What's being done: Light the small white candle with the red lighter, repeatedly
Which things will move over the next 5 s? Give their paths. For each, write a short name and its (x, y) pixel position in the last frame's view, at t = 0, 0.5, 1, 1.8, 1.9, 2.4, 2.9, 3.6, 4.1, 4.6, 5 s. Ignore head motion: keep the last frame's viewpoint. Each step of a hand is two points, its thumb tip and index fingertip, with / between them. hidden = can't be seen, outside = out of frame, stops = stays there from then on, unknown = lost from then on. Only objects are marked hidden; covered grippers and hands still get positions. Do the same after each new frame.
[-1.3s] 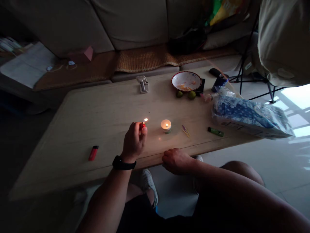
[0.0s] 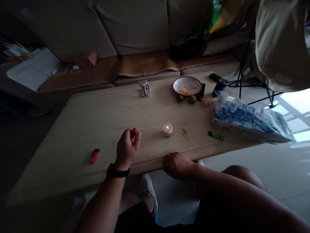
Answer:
red lighter: (134, 133) (139, 135) (156, 133) (162, 131) (162, 132) (162, 132) (163, 132) (161, 131) (163, 131) (160, 131) (141, 131)
left hand: (140, 133)/(135, 137) (144, 134)/(141, 138) (159, 133)/(156, 135) (163, 132)/(162, 133) (165, 131)/(162, 133) (163, 132)/(161, 133) (164, 132)/(162, 133) (163, 132)/(160, 134) (165, 132)/(162, 133) (162, 132)/(159, 133) (144, 131)/(141, 136)

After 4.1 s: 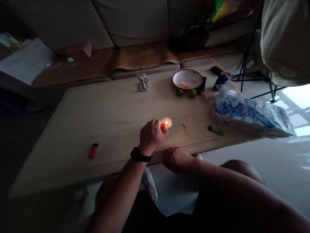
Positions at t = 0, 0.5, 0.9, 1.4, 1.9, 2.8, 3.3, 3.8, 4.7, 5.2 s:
red lighter: (162, 126) (159, 125) (140, 125) (131, 128) (135, 128) (141, 127) (151, 127) (161, 126) (162, 127) (154, 125)
left hand: (164, 127)/(161, 128) (161, 127)/(158, 128) (142, 126)/(140, 130) (137, 128)/(133, 132) (141, 129)/(136, 132) (145, 128)/(143, 125) (155, 128)/(152, 130) (162, 126)/(160, 127) (163, 127)/(161, 127) (158, 128)/(155, 127)

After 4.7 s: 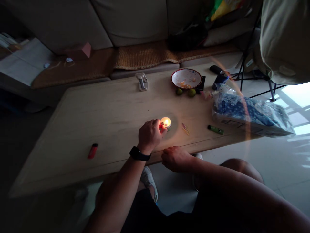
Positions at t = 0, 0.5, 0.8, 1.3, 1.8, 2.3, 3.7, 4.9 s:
red lighter: (161, 126) (154, 125) (141, 124) (131, 126) (133, 126) (134, 127) (161, 125) (131, 124)
left hand: (162, 127)/(160, 127) (157, 128)/(154, 127) (144, 126)/(142, 128) (136, 127)/(132, 128) (138, 127)/(134, 129) (139, 127)/(135, 129) (161, 126)/(160, 127) (134, 125)/(132, 130)

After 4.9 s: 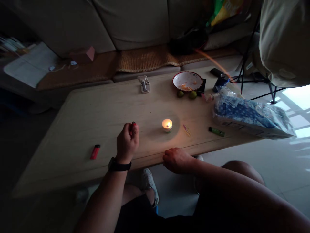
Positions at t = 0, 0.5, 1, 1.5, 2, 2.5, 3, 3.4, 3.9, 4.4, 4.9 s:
red lighter: (134, 126) (135, 128) (136, 128) (137, 128) (138, 128) (152, 129) (160, 128) (162, 128) (162, 128) (163, 128) (147, 124)
left hand: (136, 126)/(135, 131) (141, 128)/(137, 131) (142, 128)/(138, 131) (143, 128)/(138, 131) (143, 129)/(140, 132) (156, 128)/(152, 132) (164, 129)/(160, 131) (163, 129)/(161, 130) (163, 128)/(161, 130) (164, 129)/(161, 130) (150, 126)/(149, 126)

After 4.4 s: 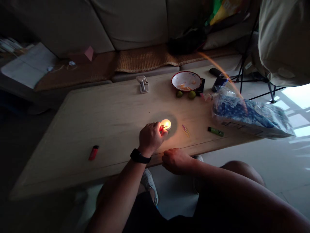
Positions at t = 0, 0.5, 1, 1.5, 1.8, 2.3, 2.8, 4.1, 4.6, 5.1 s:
red lighter: (162, 128) (146, 124) (136, 125) (138, 127) (138, 127) (139, 127) (141, 127) (147, 128) (148, 127) (152, 128)
left hand: (163, 130)/(160, 130) (149, 126)/(148, 126) (140, 127)/(137, 130) (144, 127)/(140, 129) (144, 128)/(140, 130) (145, 127)/(141, 130) (146, 128)/(142, 130) (151, 128)/(147, 131) (153, 128)/(149, 131) (156, 128)/(152, 131)
right hand: (164, 164)/(166, 162) (164, 165)/(166, 163) (164, 163)/(166, 162) (164, 164)/(167, 163) (164, 164)/(167, 163) (163, 164)/(166, 162) (164, 164)/(166, 163) (182, 144)/(184, 145) (190, 135)/(187, 135) (189, 131)/(189, 131)

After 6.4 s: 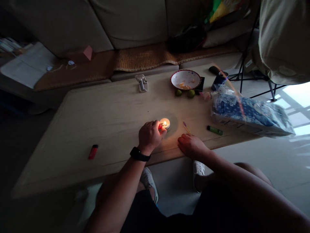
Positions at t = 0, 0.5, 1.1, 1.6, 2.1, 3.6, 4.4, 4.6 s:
red lighter: (161, 126) (152, 125) (143, 126) (145, 127) (145, 127) (151, 127) (159, 127) (159, 127)
left hand: (162, 128)/(159, 128) (157, 127)/(153, 127) (146, 128)/(144, 128) (149, 128)/(146, 131) (149, 128)/(147, 131) (156, 128)/(152, 131) (160, 128)/(158, 129) (160, 128)/(159, 130)

